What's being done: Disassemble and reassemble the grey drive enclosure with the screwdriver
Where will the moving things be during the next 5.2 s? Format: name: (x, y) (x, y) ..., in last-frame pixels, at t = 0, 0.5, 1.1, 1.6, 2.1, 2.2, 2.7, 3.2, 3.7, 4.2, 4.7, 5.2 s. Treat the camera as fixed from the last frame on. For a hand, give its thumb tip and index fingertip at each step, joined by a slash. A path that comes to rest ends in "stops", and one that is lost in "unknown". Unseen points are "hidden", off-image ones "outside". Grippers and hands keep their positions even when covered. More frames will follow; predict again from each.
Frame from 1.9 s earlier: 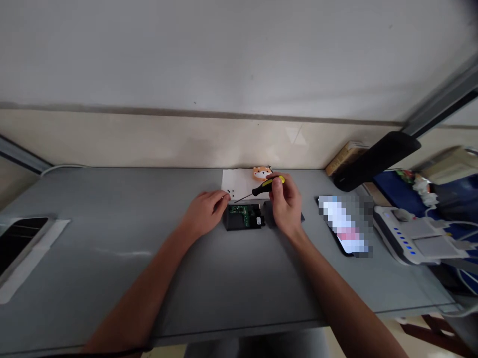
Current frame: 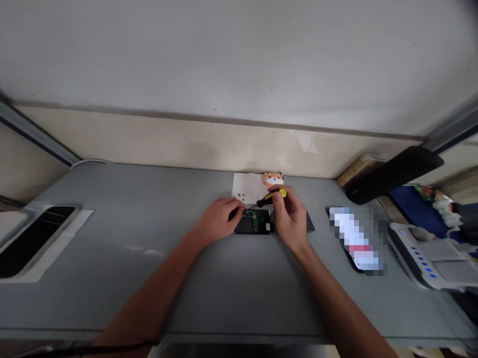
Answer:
black and yellow screwdriver: (267, 200) (268, 200) (263, 186) (265, 191) (266, 191) (263, 190) (264, 190) (261, 190) (265, 192) (265, 193) (264, 192) (322, 182)
left hand: (240, 208)/(245, 212) (241, 208)/(245, 212) (240, 209)/(243, 214) (240, 208)/(243, 213) (238, 208)/(243, 213) (239, 208)/(243, 213) (239, 208)/(244, 212) (240, 209)/(244, 212) (240, 209)/(244, 213) (239, 209)/(244, 211) (237, 211)/(243, 211) (231, 207)/(242, 207)
right hand: (274, 192)/(267, 193) (271, 192)/(268, 194) (255, 170)/(253, 178) (275, 173)/(254, 174) (281, 172)/(258, 177) (276, 172)/(257, 178) (280, 169)/(261, 174) (279, 168)/(253, 173) (284, 167)/(264, 173) (285, 169)/(263, 177) (266, 175)/(265, 177) (303, 177)/(299, 174)

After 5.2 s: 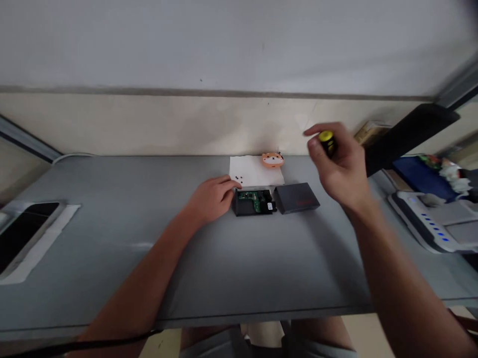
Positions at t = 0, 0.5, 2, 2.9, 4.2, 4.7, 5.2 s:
black and yellow screwdriver: (327, 143) (328, 188) (295, 200) (292, 193) (278, 176) (287, 170) (284, 178)
enclosure base with circuit board: (254, 202) (254, 203) (258, 202) (268, 205) (263, 198) (262, 192) (262, 194)
grey enclosure cover: (297, 198) (298, 200) (277, 199) (268, 202) (263, 195) (261, 186) (261, 187)
small black screw: (241, 182) (241, 182) (241, 182) (241, 182) (243, 182) (245, 181) (242, 196)
left hand: (228, 189)/(240, 190) (231, 192)/(243, 193) (246, 215)/(245, 190) (251, 217)/(253, 190) (248, 194)/(247, 202) (245, 189)/(245, 186) (248, 195)/(247, 184)
right hand: (306, 140)/(301, 139) (305, 194)/(299, 183) (278, 210)/(273, 191) (271, 194)/(265, 187) (288, 155)/(273, 173) (304, 150)/(290, 168) (295, 154)/(286, 173)

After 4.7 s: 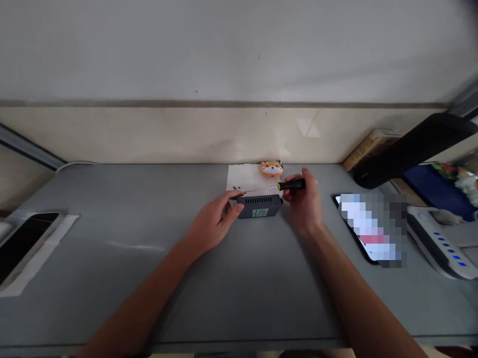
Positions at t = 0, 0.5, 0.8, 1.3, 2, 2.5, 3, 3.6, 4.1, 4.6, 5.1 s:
black and yellow screwdriver: (285, 185) (281, 194) (281, 194) (289, 190) (273, 188) (279, 183) (305, 185) (313, 190) stops
small black screw: (243, 193) (240, 208) (242, 208) (247, 205) hidden hidden hidden hidden hidden hidden hidden
small black screw: (239, 187) (239, 187) (239, 187) (239, 187) (239, 187) (241, 184) (260, 188) (273, 198) (273, 200) (275, 205) hidden
left hand: (241, 205)/(242, 199) (244, 211)/(243, 200) (242, 211)/(241, 205) (242, 211)/(242, 215) (241, 210)/(243, 215) (243, 209)/(246, 212) (232, 209)/(241, 210) (233, 210)/(243, 207) (251, 207)/(265, 204) (256, 211)/(268, 209) (255, 212)/(272, 206)
right hand: (303, 166)/(288, 183) (294, 170)/(284, 188) (294, 169)/(286, 187) (303, 165)/(291, 185) (278, 178)/(267, 187) (291, 173)/(276, 184) (321, 170)/(317, 181) (324, 176)/(322, 185) (324, 178)/(320, 188) (320, 179)/(316, 189) (320, 175)/(319, 187)

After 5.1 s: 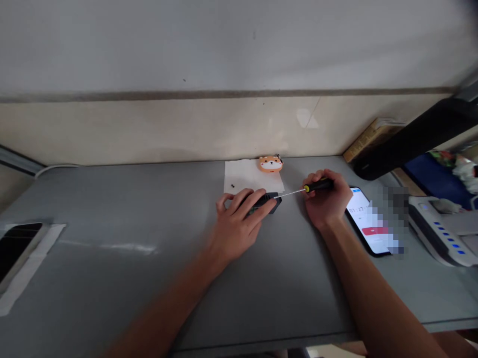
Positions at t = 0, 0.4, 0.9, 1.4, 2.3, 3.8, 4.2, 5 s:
black and yellow screwdriver: (312, 187) (298, 182) (291, 178) (273, 189) (271, 188) (334, 231) (329, 239) (336, 239)
enclosure base with circuit board: (260, 204) (260, 206) (256, 208) (256, 208) (256, 208) (262, 215) stops
grey enclosure cover: (263, 199) (263, 201) (256, 201) (256, 201) (256, 201) (263, 214) (261, 217) (259, 214)
small black screw: (233, 186) (233, 186) (233, 186) (233, 186) (236, 185) (286, 207) (282, 217) (285, 210)
left hand: (256, 212)/(273, 205) (251, 218)/(271, 206) (216, 194)/(228, 189) (222, 199)/(229, 185) (224, 200)/(231, 188) (245, 210)/(248, 202) (252, 238)/(254, 204) (241, 208)/(240, 224)
right hand: (323, 171)/(322, 183) (312, 163)/(302, 178) (301, 169)/(286, 179) (274, 187)/(268, 185) (274, 189)/(268, 186) (358, 227)/(333, 226) (352, 236)/(327, 234) (372, 241)/(332, 230)

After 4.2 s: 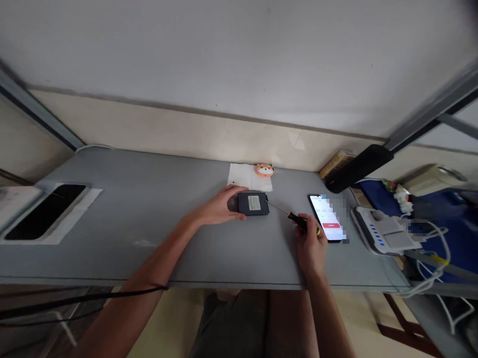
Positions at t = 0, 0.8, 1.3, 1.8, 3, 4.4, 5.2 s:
black and yellow screwdriver: (297, 219) (299, 216) (273, 209) (270, 209) (265, 207) (259, 182) (286, 183)
small black screw: (268, 203) (271, 196) hidden hidden (239, 189) hidden hidden
left hand: (245, 215)/(250, 193) (241, 191)/(238, 205) (227, 184)/(236, 185) (228, 189)/(237, 188) (228, 192)/(241, 189) (225, 190)/(233, 197) (240, 203)/(251, 197)
right hand: (309, 214)/(296, 217) (316, 213)/(299, 213) (285, 205)/(274, 210) (278, 205)/(270, 209) (272, 207)/(266, 207) (262, 174)/(258, 182) (308, 169)/(289, 182)

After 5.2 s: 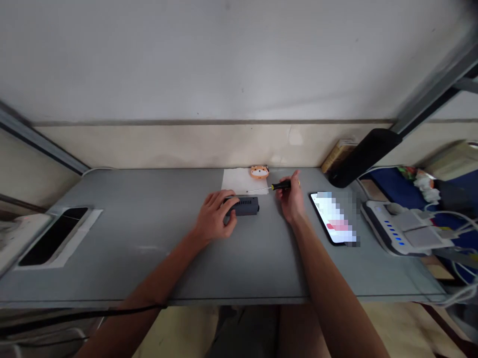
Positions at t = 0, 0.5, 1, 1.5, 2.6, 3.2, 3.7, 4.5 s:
black and yellow screwdriver: (278, 186) (286, 185) (281, 187) (282, 186) (284, 186) (286, 180) (315, 173) (285, 226)
left hand: (230, 211)/(241, 204) (240, 212)/(249, 215) (237, 204)/(250, 198) (245, 203)/(252, 198) (245, 204)/(254, 201) (230, 198)/(239, 194) (230, 197)/(236, 195) (235, 199)/(238, 198)
right hand: (297, 169)/(282, 184) (301, 167)/(288, 181) (292, 169)/(284, 182) (293, 169)/(284, 182) (295, 168)/(288, 182) (297, 167)/(288, 178) (338, 156)/(320, 173) (286, 216)/(286, 228)

